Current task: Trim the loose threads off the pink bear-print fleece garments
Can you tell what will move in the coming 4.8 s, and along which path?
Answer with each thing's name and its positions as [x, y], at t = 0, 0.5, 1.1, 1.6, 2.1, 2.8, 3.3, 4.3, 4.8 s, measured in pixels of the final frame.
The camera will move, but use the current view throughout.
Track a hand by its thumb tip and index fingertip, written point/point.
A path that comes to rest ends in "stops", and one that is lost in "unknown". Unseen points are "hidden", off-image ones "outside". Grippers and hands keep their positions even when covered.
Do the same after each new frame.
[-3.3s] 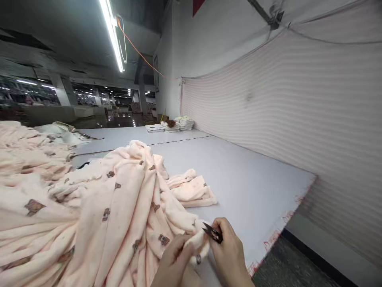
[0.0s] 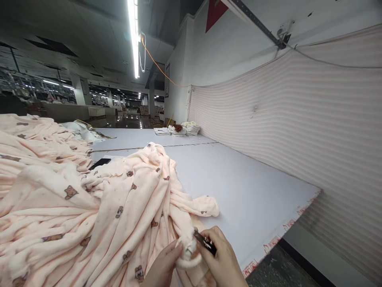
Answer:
black thread snips: [206, 242] [205, 248] [219, 243] [213, 249] [201, 254] [200, 250] [204, 247] [200, 249] [200, 241]
left hand: [186, 241]/[196, 240] [186, 241]/[197, 236] [173, 225]/[175, 215] [186, 275]/[185, 270] [181, 260]/[187, 248] [179, 248]/[180, 239] [180, 249]/[181, 240] [179, 244]/[185, 238] [185, 246]/[187, 245]
right hand: [201, 242]/[199, 242] [202, 249]/[195, 243] [209, 245]/[207, 246] [203, 248]/[200, 258] [204, 257]/[197, 247] [199, 252]/[192, 241] [196, 253]/[194, 239] [196, 250]/[189, 237] [191, 240]/[193, 243]

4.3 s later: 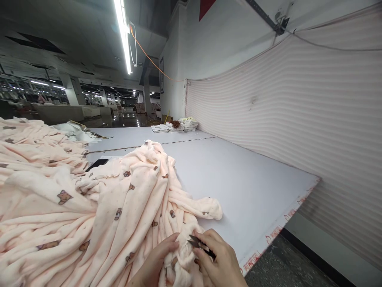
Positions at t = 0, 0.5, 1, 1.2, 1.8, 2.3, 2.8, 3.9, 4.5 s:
black thread snips: [202, 246] [202, 237] outside [235, 247] [222, 259] [213, 264] [221, 254] [213, 253] [210, 256]
left hand: [180, 243]/[187, 236] [187, 244]/[189, 243] [165, 222]/[167, 220] [178, 253]/[177, 260] [190, 251]/[194, 237] [186, 250]/[188, 244] [197, 262]/[193, 261] [190, 254]/[194, 244] [180, 242]/[187, 250]
right hand: [199, 247]/[191, 234] [193, 237]/[195, 241] outside/[211, 283] [225, 241]/[223, 249] [218, 257]/[214, 251] [208, 271]/[206, 250] [211, 244]/[208, 251] [213, 252]/[209, 244] [203, 258]/[198, 246]

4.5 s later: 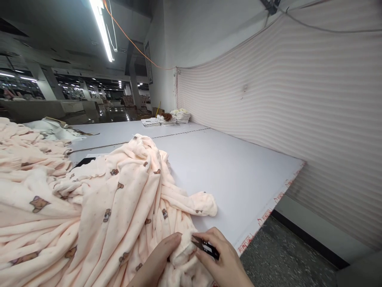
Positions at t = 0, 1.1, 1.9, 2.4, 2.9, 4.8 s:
black thread snips: [206, 247] [215, 213] [218, 239] [219, 235] [211, 232] [226, 205]
pink bear-print fleece garments: [136, 217] [138, 213] [137, 216] [137, 216] [136, 215] [140, 196]
left hand: [175, 236]/[183, 243] [204, 266]/[201, 243] [201, 241]/[202, 229] [201, 242]/[202, 230] [191, 225]/[205, 228] [215, 238]/[218, 234]
right hand: [199, 249]/[194, 239] [217, 215]/[209, 205] [215, 240]/[209, 230] [214, 239]/[210, 230] [206, 230]/[208, 233] [221, 199]/[213, 204]

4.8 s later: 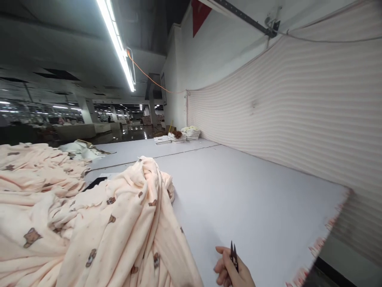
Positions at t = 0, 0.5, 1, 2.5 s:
black thread snips: [234, 257] [128, 195] hidden [131, 211]
pink bear-print fleece garments: [128, 235] [117, 224] [125, 224] [121, 220]
right hand: [226, 249]/[218, 251] [131, 196]/[125, 192] unknown

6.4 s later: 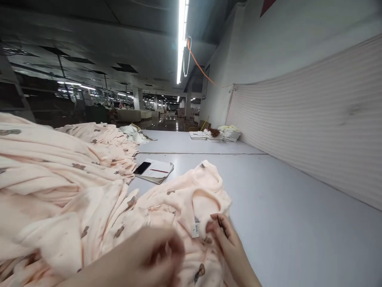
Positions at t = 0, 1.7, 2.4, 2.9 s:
black thread snips: [221, 225] [227, 222] [190, 229] [220, 204]
pink bear-print fleece garments: [182, 223] [186, 236] [182, 230] [189, 227]
left hand: [178, 251]/[183, 250] outside/[191, 280] [170, 233]/[171, 238] [173, 212]/[176, 211]
right hand: [214, 218]/[210, 215] [222, 218]/[218, 212] [193, 232]/[190, 227] [215, 205]/[215, 199]

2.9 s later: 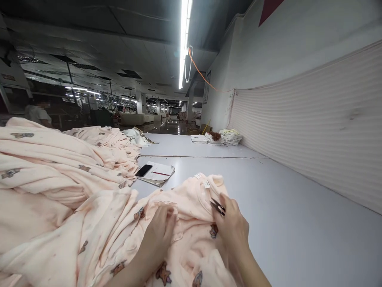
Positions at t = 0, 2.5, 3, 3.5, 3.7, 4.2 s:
black thread snips: [218, 207] [201, 236] [197, 235] [220, 205] [235, 247] [247, 214]
pink bear-print fleece garments: [188, 230] [188, 235] [188, 235] [191, 229] [202, 227] [198, 223]
right hand: [213, 209]/[214, 203] [208, 238]/[201, 233] [205, 236]/[197, 233] [217, 207]/[218, 209] [222, 240]/[223, 247] [237, 211]/[237, 214]

